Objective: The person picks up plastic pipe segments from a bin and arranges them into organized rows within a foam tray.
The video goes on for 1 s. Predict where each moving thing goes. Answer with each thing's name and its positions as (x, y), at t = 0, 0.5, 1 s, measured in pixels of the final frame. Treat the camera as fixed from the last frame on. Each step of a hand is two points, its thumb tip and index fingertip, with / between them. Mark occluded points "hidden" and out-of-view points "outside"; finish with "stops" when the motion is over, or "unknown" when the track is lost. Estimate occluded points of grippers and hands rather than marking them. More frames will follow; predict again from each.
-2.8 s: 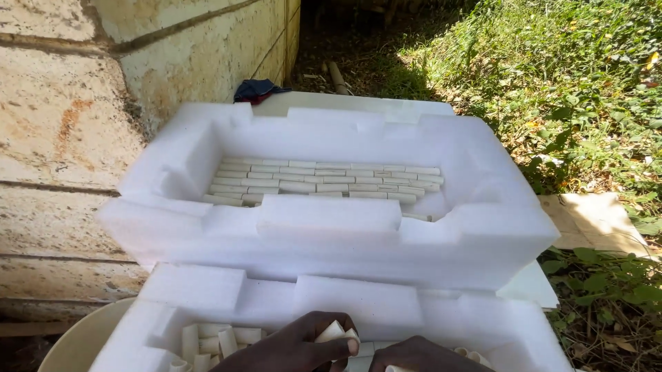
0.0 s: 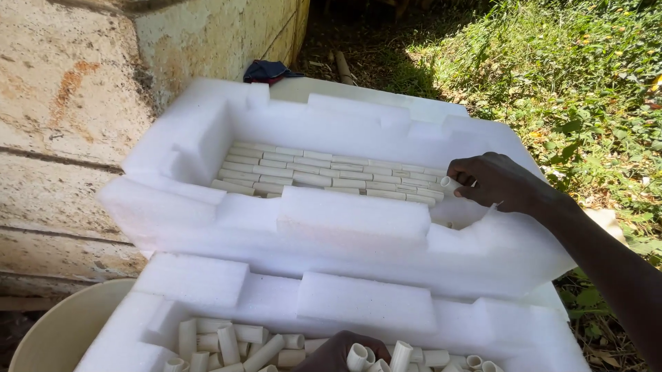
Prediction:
handful of white plastic pipe segments: hidden (422, 193) (452, 152)
short white plastic pipe segment: (451, 184) (525, 143) (491, 167)
right hand: (459, 191)/(459, 187) (481, 149)/(487, 150) (470, 180)/(463, 169)

